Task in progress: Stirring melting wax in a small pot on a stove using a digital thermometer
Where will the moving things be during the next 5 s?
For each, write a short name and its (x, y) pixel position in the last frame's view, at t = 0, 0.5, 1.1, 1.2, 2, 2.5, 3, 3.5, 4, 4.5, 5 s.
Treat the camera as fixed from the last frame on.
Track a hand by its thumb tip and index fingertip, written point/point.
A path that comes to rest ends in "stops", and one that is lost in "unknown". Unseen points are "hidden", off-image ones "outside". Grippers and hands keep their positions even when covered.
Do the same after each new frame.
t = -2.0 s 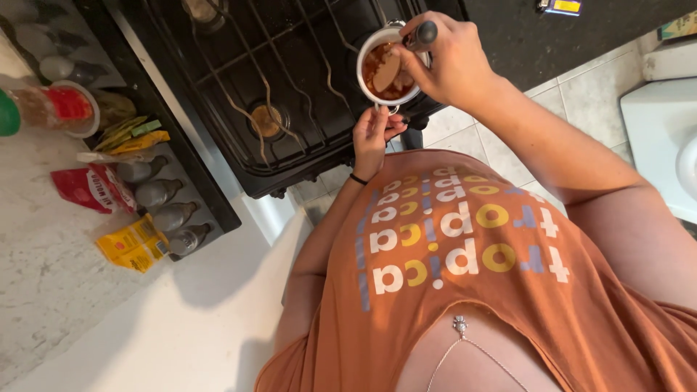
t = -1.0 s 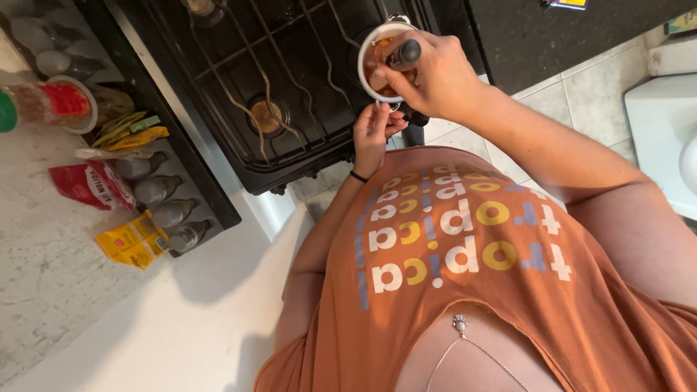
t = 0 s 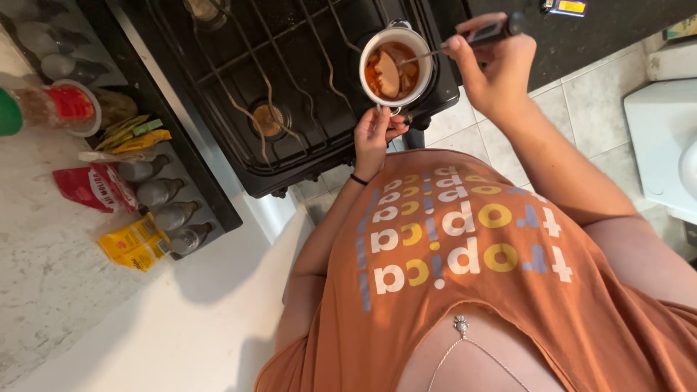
digital probe thermometer with black handle: (475, 37) (436, 62) (410, 56) (407, 56) (415, 44) (436, 45) (445, 53) (446, 75) (433, 76) (476, 42) (459, 59)
right hand: (451, 38)/(459, 34) (415, 70)/(424, 55) (390, 66)/(400, 47) (387, 65)/(398, 52) (393, 54)/(406, 42) (410, 56)/(423, 45) (417, 64)/(427, 57) (421, 87)/(428, 77) (411, 85)/(419, 70) (452, 45)/(462, 33) (436, 65)/(442, 52)

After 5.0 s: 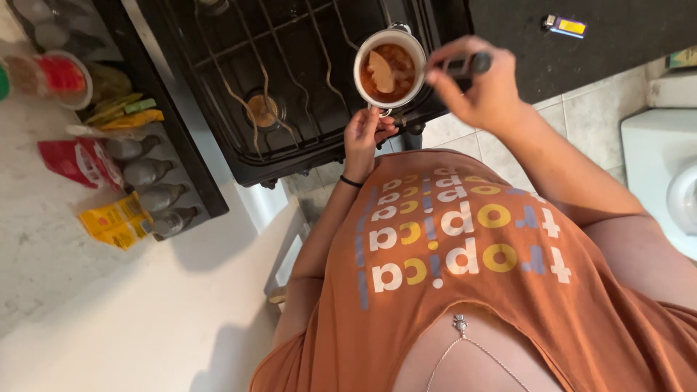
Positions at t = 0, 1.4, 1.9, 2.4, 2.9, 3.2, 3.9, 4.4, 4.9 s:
digital probe thermometer with black handle: (450, 69) (466, 69) (452, 94) (404, 57) (389, 59) (415, 48) (400, 64) (396, 70) (396, 70)
right hand: (427, 73)/(434, 60) (454, 62)/(457, 62) (432, 92)/(441, 82) (381, 65)/(392, 55) (371, 68)/(392, 61) (388, 57)/(403, 49) (379, 76)/(389, 62) (377, 79)/(388, 68) (377, 79)/(388, 68)

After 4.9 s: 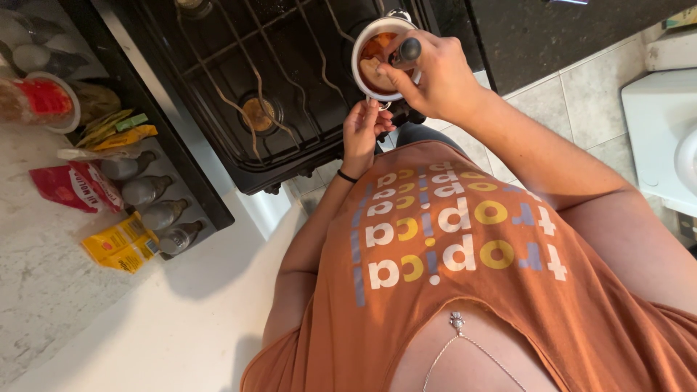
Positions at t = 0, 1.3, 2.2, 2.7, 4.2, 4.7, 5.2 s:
digital probe thermometer with black handle: (402, 57) (428, 83) (432, 33) (426, 33) (409, 59) (459, 31) (436, 60)
right hand: (382, 68)/(393, 55) (408, 95)/(406, 77) (406, 49)/(418, 36) (403, 48)/(415, 36) (389, 75)/(400, 61) (441, 31)/(442, 32) (414, 72)/(420, 62)

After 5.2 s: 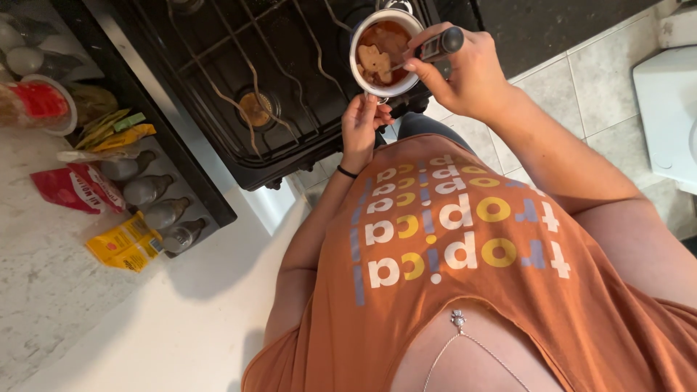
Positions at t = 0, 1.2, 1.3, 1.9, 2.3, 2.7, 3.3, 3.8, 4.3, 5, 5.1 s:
digital probe thermometer with black handle: (431, 48) (443, 35) (447, 45) (441, 58) (419, 61) (412, 63) (453, 25) (445, 53) (447, 58) (442, 65) (440, 64)
right hand: (409, 61)/(416, 50) (417, 42)/(422, 47) (424, 54)/(428, 57) (415, 70)/(421, 53) (399, 74)/(409, 55) (392, 74)/(404, 56) (430, 25)/(437, 25) (423, 58)/(431, 46) (427, 63)/(433, 56) (422, 74)/(424, 59) (420, 72)/(423, 57)

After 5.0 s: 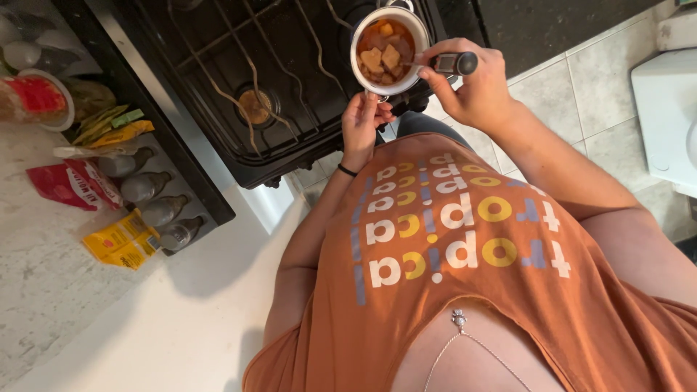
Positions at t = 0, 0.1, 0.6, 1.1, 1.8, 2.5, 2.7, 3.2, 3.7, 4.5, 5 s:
digital probe thermometer with black handle: (444, 63) (442, 62) (450, 65) (447, 63) (411, 53) (428, 52) (414, 57) (439, 46) (438, 44) (386, 29) (400, 39)
right hand: (423, 71)/(426, 56) (422, 70)/(425, 55) (424, 70)/(430, 56) (422, 70)/(429, 57) (393, 64)/(402, 49) (403, 63)/(409, 51) (392, 68)/(401, 54) (413, 55)/(417, 41) (417, 55)/(426, 42) (369, 43)/(387, 33) (378, 55)/(379, 51)

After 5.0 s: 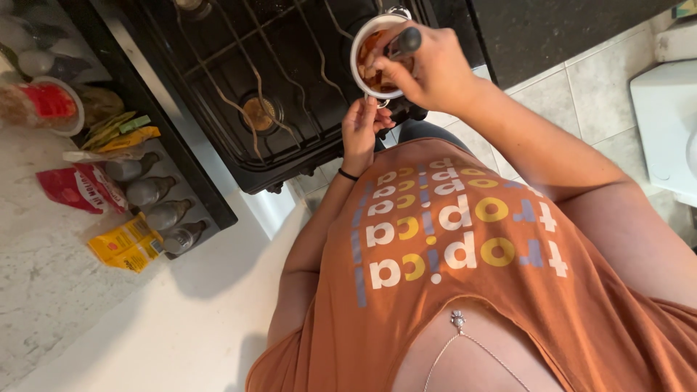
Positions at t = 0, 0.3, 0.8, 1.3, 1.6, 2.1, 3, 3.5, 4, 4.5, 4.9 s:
digital probe thermometer with black handle: (399, 47) (415, 32) (394, 43) (416, 36) (444, 22) (419, 32) (387, 30) (429, 14) (414, 36) (436, 50) (441, 39)
right hand: (378, 62)/(379, 58) (389, 43)/(399, 34) (376, 55)/(384, 41) (394, 48)/(408, 36) (418, 29)/(428, 23) (397, 41)/(407, 31) (372, 44)/(384, 32) (402, 28)/(413, 38) (390, 49)/(395, 36) (411, 59)/(417, 45) (414, 49)/(419, 33)

